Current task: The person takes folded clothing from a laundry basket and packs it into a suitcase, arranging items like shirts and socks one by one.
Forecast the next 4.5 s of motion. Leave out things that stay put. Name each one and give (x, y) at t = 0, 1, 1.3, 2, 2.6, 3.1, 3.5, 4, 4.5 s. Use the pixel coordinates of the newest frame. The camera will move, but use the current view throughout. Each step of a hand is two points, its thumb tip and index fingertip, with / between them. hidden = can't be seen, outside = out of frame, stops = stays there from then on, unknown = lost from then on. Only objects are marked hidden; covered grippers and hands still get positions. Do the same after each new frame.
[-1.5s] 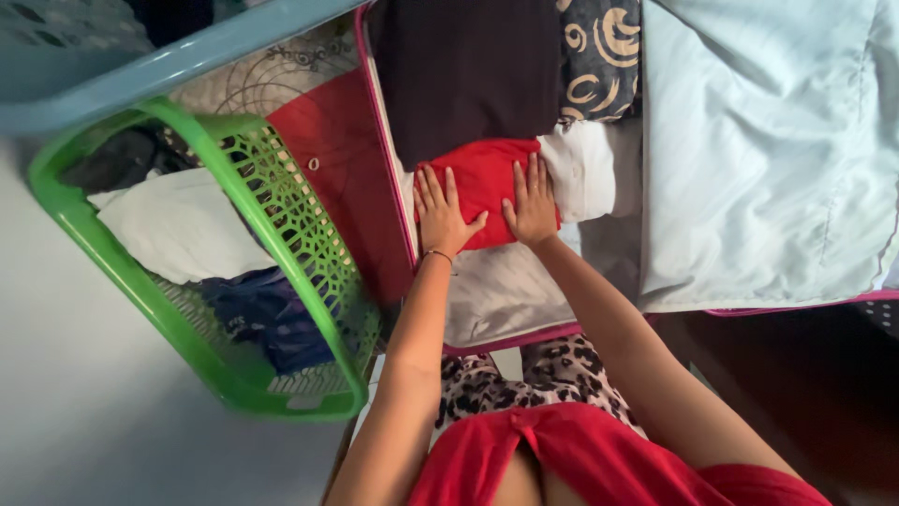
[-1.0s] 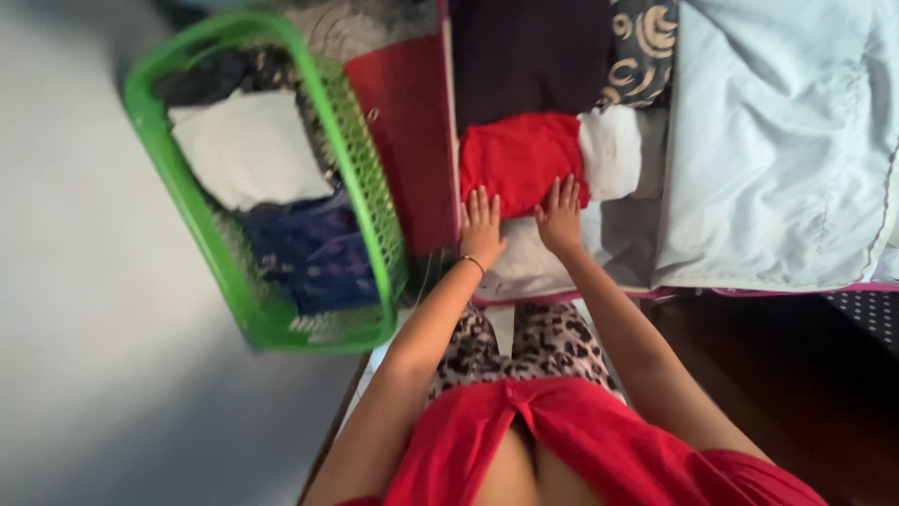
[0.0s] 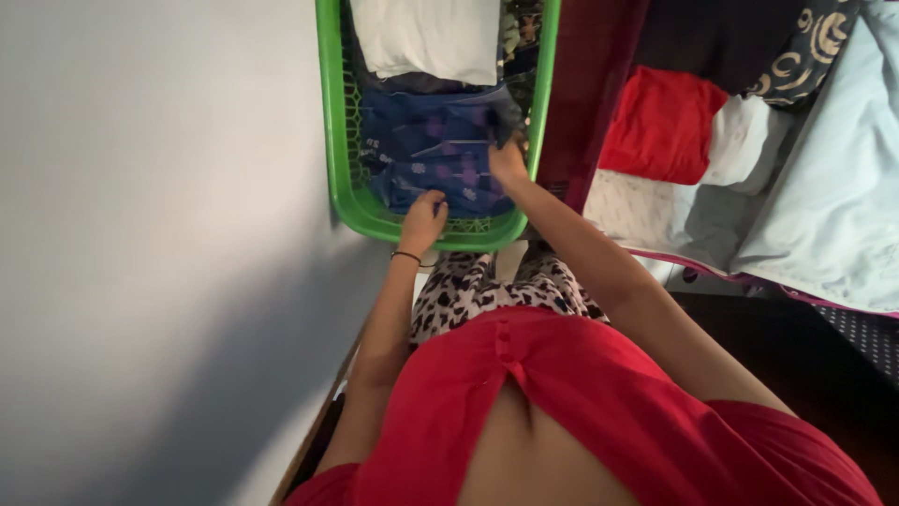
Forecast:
blue striped shirt with purple trim: (435, 149) (408, 155) (404, 159) (446, 154) (503, 151) (644, 166) (752, 167) (794, 167) (780, 136)
left hand: (443, 204)/(441, 195) (466, 166)/(459, 158) (434, 166)/(445, 177) (377, 172)/(380, 168) (461, 167)/(486, 174) (548, 139)/(573, 139) (639, 140)/(659, 137) (684, 164)/(666, 151) (720, 171)/(691, 152)
right hand: (488, 149)/(514, 130) (461, 175)/(464, 161) (451, 205)/(454, 164) (479, 171)/(471, 173) (566, 182)/(540, 185) (793, 240)/(761, 225) (896, 257)/(859, 239) (863, 229)/(852, 221) (736, 174)/(756, 137)

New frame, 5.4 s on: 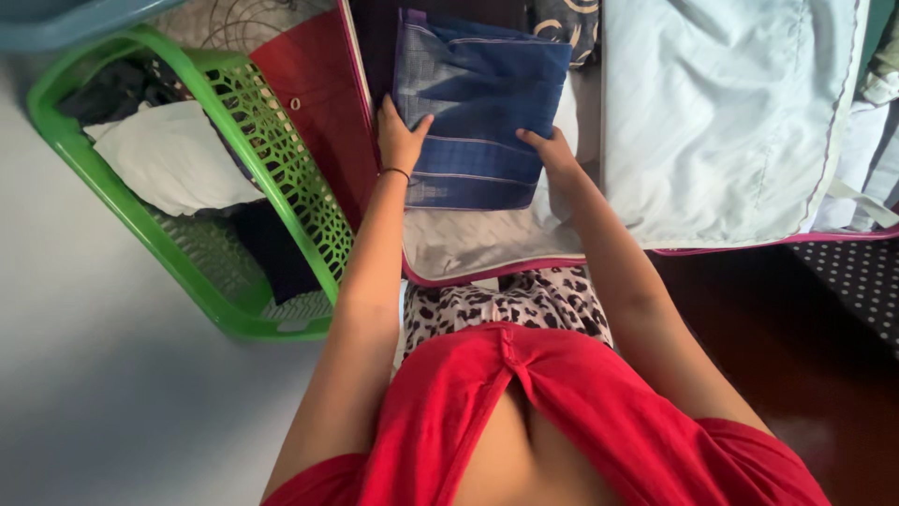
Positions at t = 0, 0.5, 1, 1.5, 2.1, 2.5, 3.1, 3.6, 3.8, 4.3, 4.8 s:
blue striped shirt with purple trim: (475, 112) (484, 152) (491, 111) (479, 163) (474, 118) (462, 112) (473, 152) (473, 140) (471, 143) (469, 119) (469, 119)
left hand: (430, 117)/(389, 94) (414, 122)/(427, 127) (440, 142)/(444, 115) (421, 192)/(441, 185) (432, 119)/(403, 115) (391, 116)/(399, 135) (432, 127)/(420, 117) (419, 112)/(409, 85) (459, 144)/(430, 105) (458, 138)/(425, 99) (466, 148)/(433, 110)
right hand: (522, 133)/(523, 124) (553, 180)/(522, 155) (565, 123)/(557, 95) (547, 192)/(535, 174) (527, 124)/(539, 127) (533, 112)/(519, 122) (522, 119)/(533, 123) (518, 90)/(534, 85) (520, 88)/(538, 85) (488, 148)/(494, 109) (492, 153)/(499, 113)

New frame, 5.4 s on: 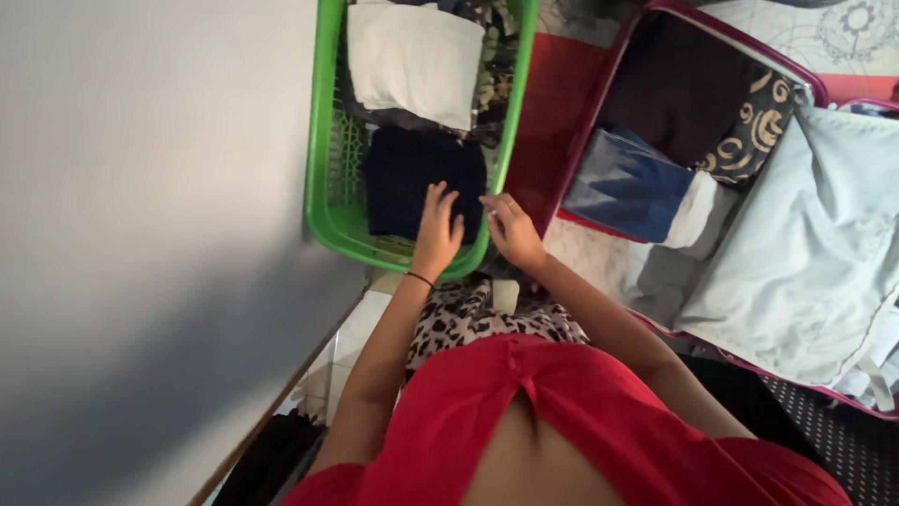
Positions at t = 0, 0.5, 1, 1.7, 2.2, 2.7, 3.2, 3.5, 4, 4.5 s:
folded white garment: (413, 63) (413, 63) (405, 58) (396, 59) (394, 64) (472, 160) (585, 238) (650, 231) (655, 194) (650, 182)
left hand: (459, 216)/(454, 193) (353, 163)/(360, 157) (357, 162)/(365, 156) (365, 160)/(374, 157) (354, 145)/(381, 145) (375, 151)/(422, 139) (555, 216)/(558, 208) (639, 218)/(633, 203) (652, 181)/(648, 151) (679, 202)/(688, 167)
right hand: (490, 215)/(484, 197) (458, 116)/(467, 101) (432, 89)/(462, 87) (422, 97)/(458, 75) (408, 94)/(411, 75) (509, 208)/(504, 169) (652, 282)/(651, 262) (715, 273)/(719, 251) (710, 232)/(714, 210) (696, 207)/(718, 186)

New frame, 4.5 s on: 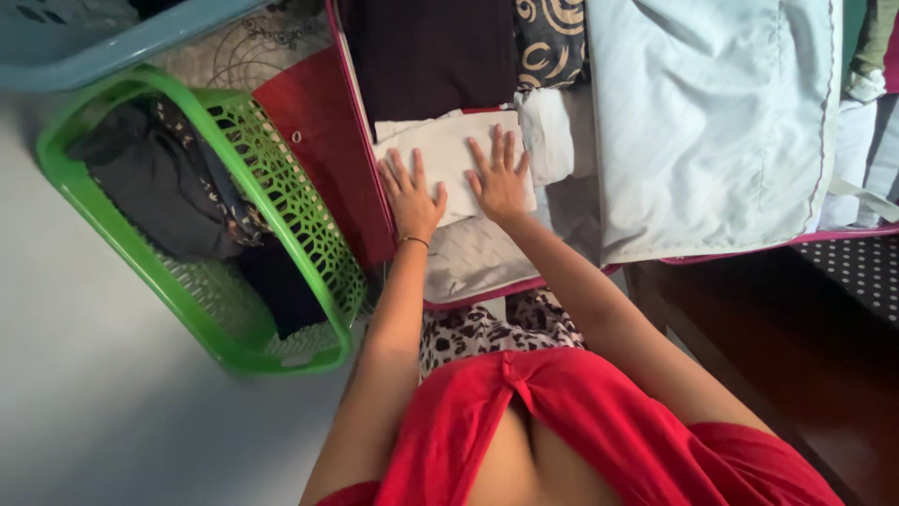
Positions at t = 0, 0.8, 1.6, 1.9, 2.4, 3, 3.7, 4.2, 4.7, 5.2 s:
stack of dark gray and patterned clothes: (169, 180) (169, 180) (169, 180) (169, 180) (169, 180) (169, 180) (169, 180) (149, 192) (112, 203) (119, 192)
left hand: (442, 186)/(416, 152) (443, 179)/(416, 143) (390, 342)/(390, 327) (187, 382)/(189, 367) (203, 364)/(199, 353) (211, 363)/(210, 350) (129, 302)/(107, 294) (102, 273)/(122, 275) (127, 243)/(91, 241) (108, 238)/(94, 233)
right hand: (467, 175)/(471, 142) (472, 167)/(472, 130) (373, 276)/(362, 255) (212, 344)/(200, 332) (249, 282)/(264, 238) (149, 220)/(138, 200) (118, 277)/(136, 241) (148, 261)/(153, 245) (143, 275)/(124, 249) (222, 243)/(246, 211)

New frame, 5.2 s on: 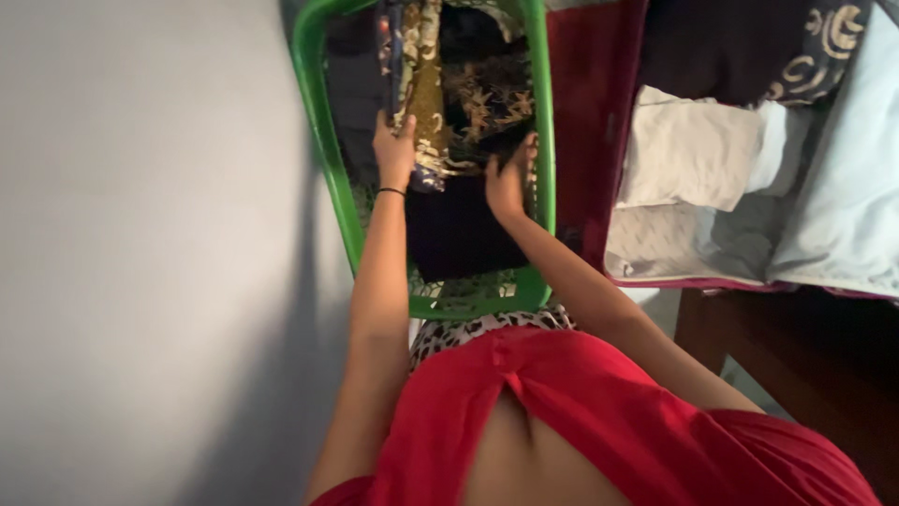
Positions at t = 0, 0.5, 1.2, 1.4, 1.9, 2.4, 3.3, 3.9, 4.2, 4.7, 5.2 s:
black garment with orange leaf print: (489, 101) (486, 120) (521, 161) (575, 165) (769, 214) outside outside outside outside (868, 271) outside
stack of dark gray and patterned clothes: (393, 82) (396, 103) (432, 101) (446, 104) (505, 125) (534, 116) stops
left hand: (412, 116)/(383, 108) (429, 129)/(391, 119) (437, 150)/(405, 108) (451, 153)/(414, 116) (557, 192)/(545, 165) (783, 240)/(777, 222) (792, 242)/(837, 234) (781, 235)/(804, 239) (714, 205)/(710, 202) (758, 212)/(791, 211) (822, 219)/(855, 242)
right hand: (491, 159)/(535, 137) (485, 139)/(505, 122) (524, 177)/(529, 162) (590, 189)/(586, 173) (807, 251)/(815, 215) outside outside (876, 283)/(871, 254) outside (869, 283)/(848, 254) outside

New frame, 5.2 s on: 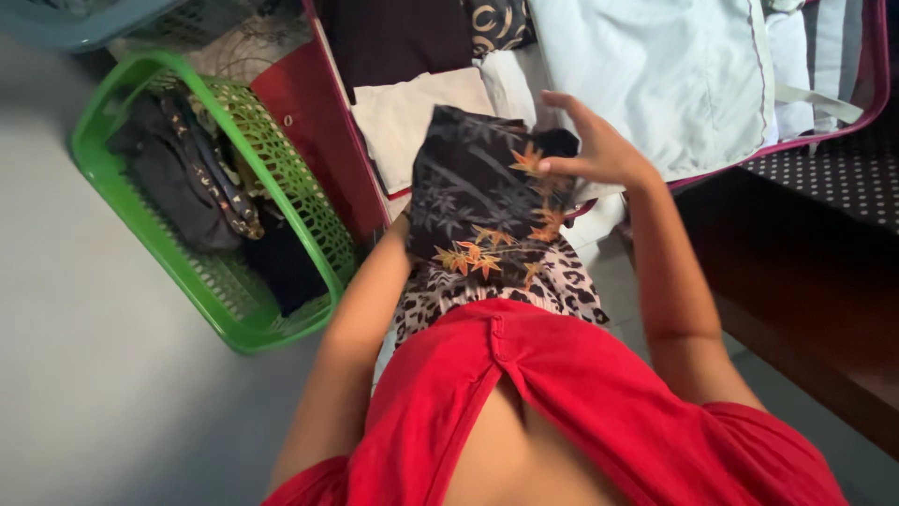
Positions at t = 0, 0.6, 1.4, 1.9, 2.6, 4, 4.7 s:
black garment with orange leaf print: (489, 194) (530, 147) (511, 89) (519, 69) (520, 56) stops
left hand: (439, 131)/(496, 133) (440, 105)/(480, 120) (488, 85)/(481, 70) (485, 68)/(467, 35) (524, 140)/(505, 81) (459, 122)/(429, 98) (439, 191)/(425, 166)
right hand: (541, 175)/(548, 98) (572, 140)/(555, 138) (546, 80)/(558, 75) (526, 98)/(552, 57) (523, 65)/(546, 18) (523, 135)/(511, 103) (463, 169)/(446, 133)

